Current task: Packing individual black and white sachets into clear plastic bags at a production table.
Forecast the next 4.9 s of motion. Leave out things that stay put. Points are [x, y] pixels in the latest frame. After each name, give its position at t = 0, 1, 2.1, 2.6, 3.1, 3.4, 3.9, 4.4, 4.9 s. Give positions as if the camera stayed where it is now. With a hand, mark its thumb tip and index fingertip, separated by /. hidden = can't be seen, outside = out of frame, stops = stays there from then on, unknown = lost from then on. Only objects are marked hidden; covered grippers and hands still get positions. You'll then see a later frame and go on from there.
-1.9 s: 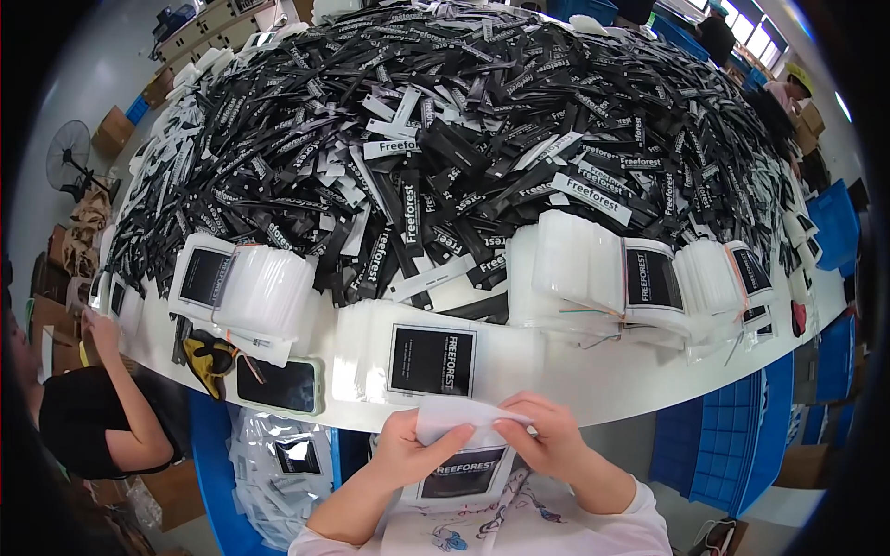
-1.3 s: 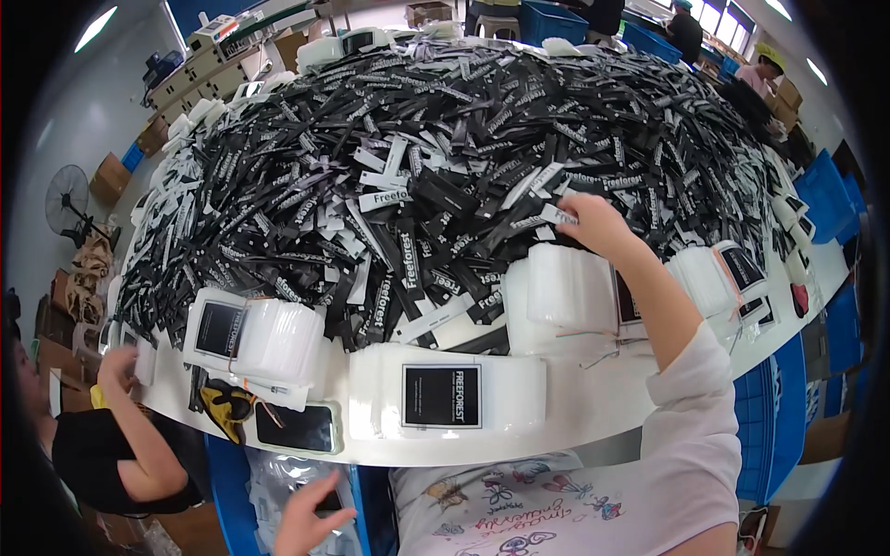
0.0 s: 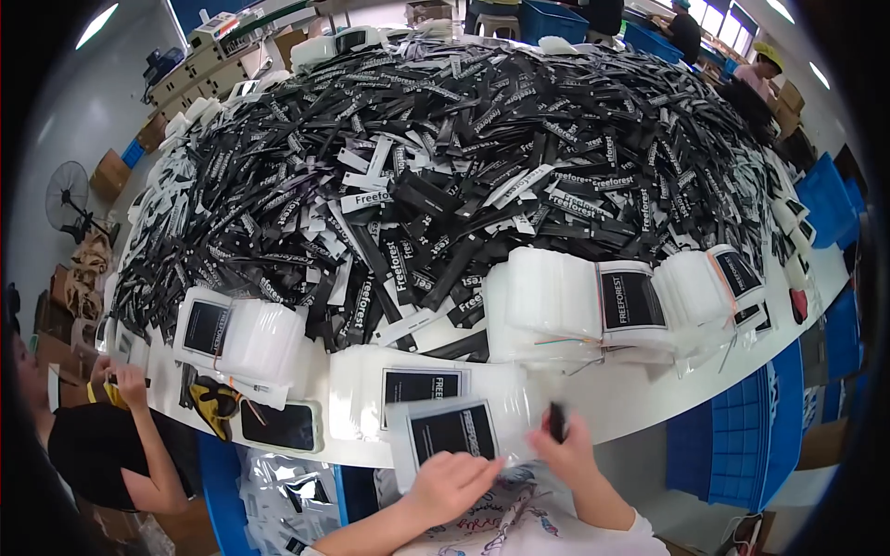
clear plastic bag with black label: [463, 432] [436, 484] [442, 478] [451, 485] [340, 502] [269, 487] stops
clear plastic bag with black label: [431, 385] [431, 385] [431, 385] [431, 385] [431, 385] [431, 385] [431, 385] [431, 402] [443, 455]
black and white sachet: [558, 421] [512, 477] [451, 477] hidden hidden hidden hidden hidden hidden
black and white sachet: hidden hidden hidden hidden hidden hidden [420, 363] [604, 410] [492, 468]
left hand: [485, 479]/[500, 465] [475, 498]/[477, 455] [477, 493]/[442, 412] [473, 473]/[464, 437] [333, 511]/[341, 487] [332, 529]/[317, 480] [457, 445]/[459, 411] [453, 436]/[458, 424] [489, 481]/[481, 428]
right hand: [544, 418]/[550, 422] [484, 494]/[492, 476] [494, 488]/[492, 472] [491, 456]/[495, 439] [430, 428]/[415, 414] [459, 287]/[447, 282] [422, 352]/[402, 338] [589, 395]/[584, 404] [475, 470]/[487, 449]

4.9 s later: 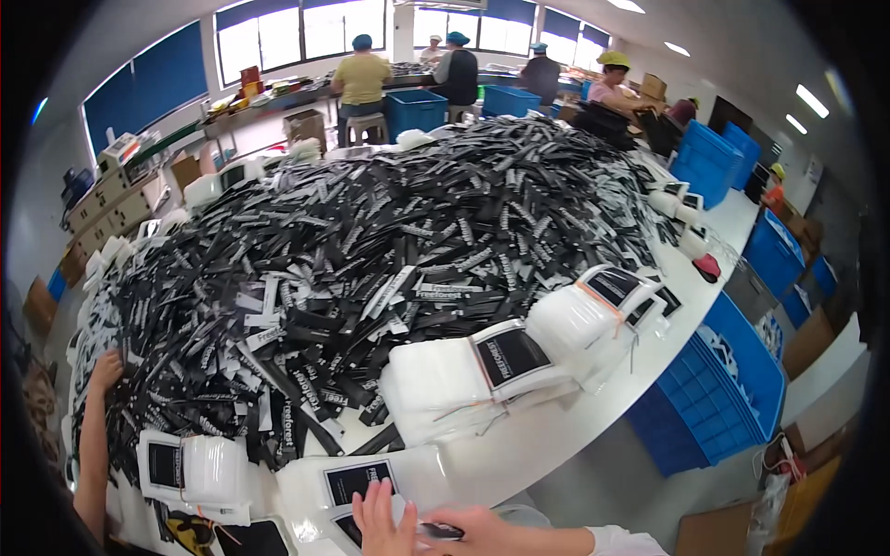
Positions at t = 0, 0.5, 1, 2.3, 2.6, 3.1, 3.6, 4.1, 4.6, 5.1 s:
clear plastic bag with black label: [378, 525] [408, 537] [397, 536] [408, 540] [414, 537] [429, 551] outside outside stops
clear plastic bag with black label: [375, 481] [375, 481] [375, 481] [375, 481] [375, 481] [375, 481] [375, 481] [375, 481] [375, 490] [382, 498]
black and white sachet: [441, 530] [436, 530] [476, 497] [439, 515] [424, 544] hidden hidden hidden hidden hidden
black and white sachet: hidden hidden hidden hidden hidden hidden hidden [309, 378] [402, 407] [514, 444]
left hand: [446, 542]/[410, 499] [437, 555]/[400, 511] [419, 542]/[384, 505] [453, 552]/[378, 497] [447, 551]/[389, 501] [406, 540]/[404, 527] outside [400, 531]/[384, 499] [391, 519]/[383, 497] [408, 533]/[416, 514]
right hand: [425, 535]/[430, 516] [418, 548]/[411, 529] [445, 510]/[451, 501] [421, 524]/[397, 482] [431, 554]/[423, 539] [423, 530]/[418, 520] [379, 427]/[373, 418] [324, 413]/[325, 404] [384, 412]/[386, 405] [489, 440]/[489, 452]

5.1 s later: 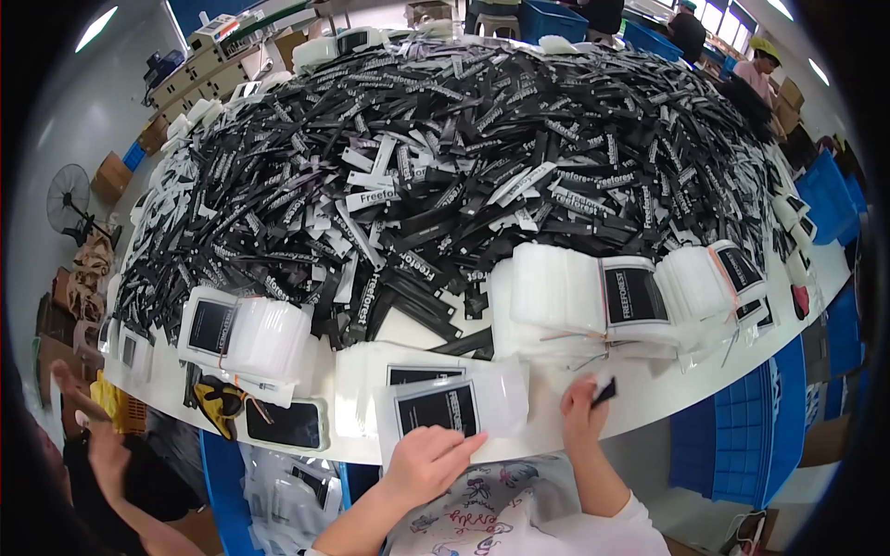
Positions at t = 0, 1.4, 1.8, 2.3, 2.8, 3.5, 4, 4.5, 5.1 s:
clear plastic bag with black label: [452, 409] [464, 474] [470, 470] [460, 457] [464, 479] [307, 483] stops
clear plastic bag with black label: [431, 374] [431, 374] [431, 374] [431, 374] [431, 374] [431, 374] [431, 374] [441, 399] [470, 431]
black and white sachet: [602, 393] [523, 460] [535, 467] [470, 477] hidden hidden hidden hidden hidden
black and white sachet: hidden hidden hidden hidden hidden hidden [370, 274] [595, 408] [567, 436]
left hand: [462, 455]/[483, 439] [471, 489]/[473, 444] [486, 486]/[462, 422] [486, 488]/[450, 413] [458, 466]/[456, 438] [329, 512]/[313, 480] [378, 497]/[376, 462] [461, 444]/[463, 408] [495, 486]/[510, 462]
right hand: [581, 379]/[574, 392] [497, 471]/[511, 459] [508, 463]/[462, 451] [473, 487]/[478, 469] [480, 456]/[477, 443] [410, 291]/[415, 286] [382, 285]/[368, 269] [587, 390]/[577, 388] [532, 436]/[549, 423]

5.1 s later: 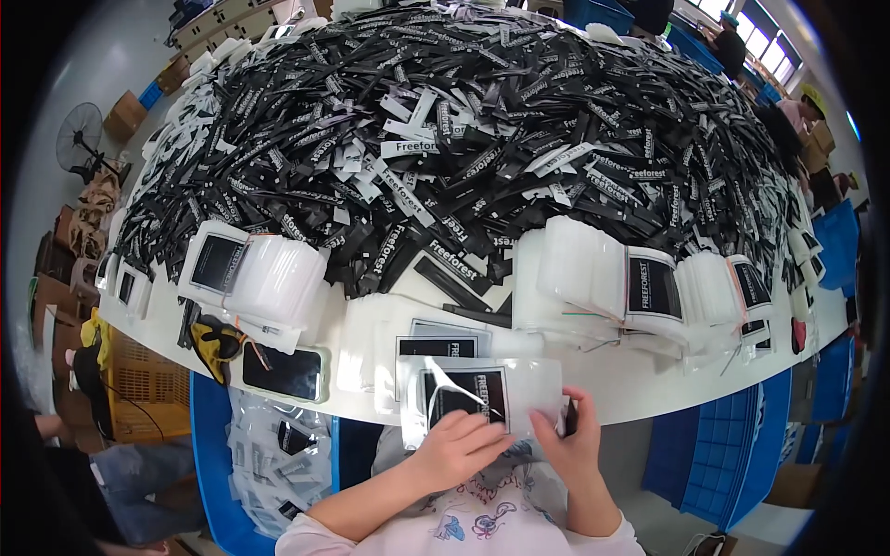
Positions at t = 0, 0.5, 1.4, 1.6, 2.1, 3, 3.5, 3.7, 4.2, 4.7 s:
clear plastic bag with black label: [477, 399] [461, 451] [471, 435] [483, 441] [451, 430] [293, 451] [294, 441] stops
clear plastic bag with black label: [448, 347] [448, 347] [448, 347] [448, 347] [448, 347] [448, 347] [448, 347] [448, 347] [454, 360] [481, 388]
black and white sachet: [570, 417] [546, 468] [525, 457] [492, 467] hidden hidden hidden hidden hidden hidden
black and white sachet: hidden hidden hidden hidden hidden hidden [403, 200] [402, 203] [595, 378] [578, 376]
left hand: [493, 459]/[512, 436] [499, 476]/[519, 428] [501, 485]/[485, 403] [503, 477]/[490, 389] [465, 442]/[462, 369] [299, 462]/[297, 447] [389, 450]/[390, 415] [424, 449]/[430, 417] [470, 398]/[471, 370] [494, 437]/[511, 418]
right hand: [536, 412]/[554, 401] [504, 470]/[509, 455] [499, 464]/[515, 418] [513, 468]/[521, 440] [503, 441]/[491, 430] [434, 283]/[442, 262] [404, 211]/[418, 203] [405, 217]/[417, 208] [595, 367]/[589, 374] [538, 393]/[551, 368]

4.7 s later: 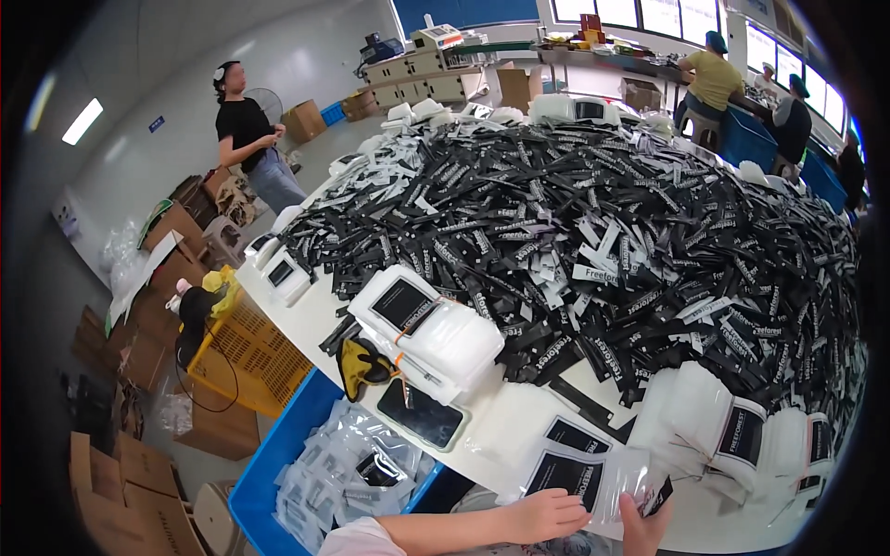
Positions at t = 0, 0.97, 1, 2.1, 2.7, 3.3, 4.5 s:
clear plastic bag with black label: [580, 484] [564, 521] [572, 516] [558, 495] [559, 500] [479, 498] hidden
black and white sachet: [658, 496] [593, 522] [601, 517] hidden hidden hidden hidden
black and white sachet: [597, 274] [597, 274] [597, 274] [597, 274] [597, 274] [597, 274] [635, 370]
left hand: [569, 527]/[594, 514] [563, 525]/[592, 483] [562, 529]/[592, 487] [555, 523]/[583, 458] [552, 510]/[564, 451] [463, 495]/[480, 483] [534, 494]/[553, 472]
right hand: [621, 502]/[639, 485] [576, 517]/[587, 525] [580, 512]/[598, 528] [562, 521]/[567, 512] [590, 499]/[605, 485] [545, 490]/[548, 478] [610, 365]/[617, 362]

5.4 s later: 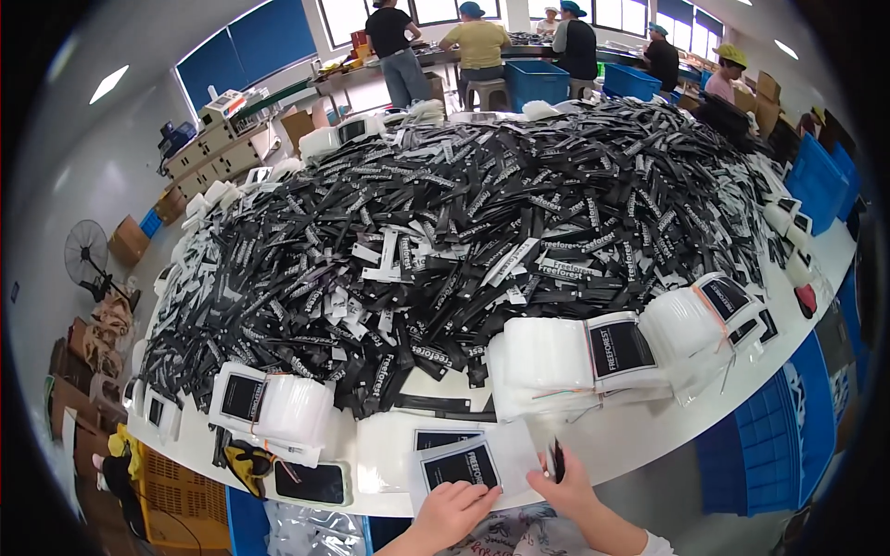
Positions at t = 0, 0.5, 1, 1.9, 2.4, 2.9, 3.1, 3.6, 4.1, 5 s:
clear plastic bag with black label: [473, 468] [442, 495] [462, 509] [462, 501] [451, 504] [461, 512] [470, 522] [328, 545] hidden hidden
black and white sachet: [556, 461] [508, 502] [514, 506] hidden hidden hidden hidden hidden hidden hidden
black and white sachet: hidden hidden hidden hidden hidden hidden hidden hidden [501, 192] [599, 457]
left hand: [487, 509]/[496, 492] [504, 514]/[479, 463] [485, 523]/[474, 477] [498, 527]/[461, 460] [498, 521]/[480, 466] [477, 515]/[441, 456] [459, 518]/[462, 506] [326, 555]/[332, 544] outside/[356, 521] [462, 492]/[465, 462]
right hand: [531, 469]/[541, 469] [484, 512]/[490, 497] [488, 520]/[496, 505] [482, 516]/[481, 480] [489, 521]/[480, 508] [485, 511]/[472, 496] [485, 505]/[478, 489] [443, 449]/[444, 435] [490, 202]/[495, 200] [566, 446]/[582, 436]

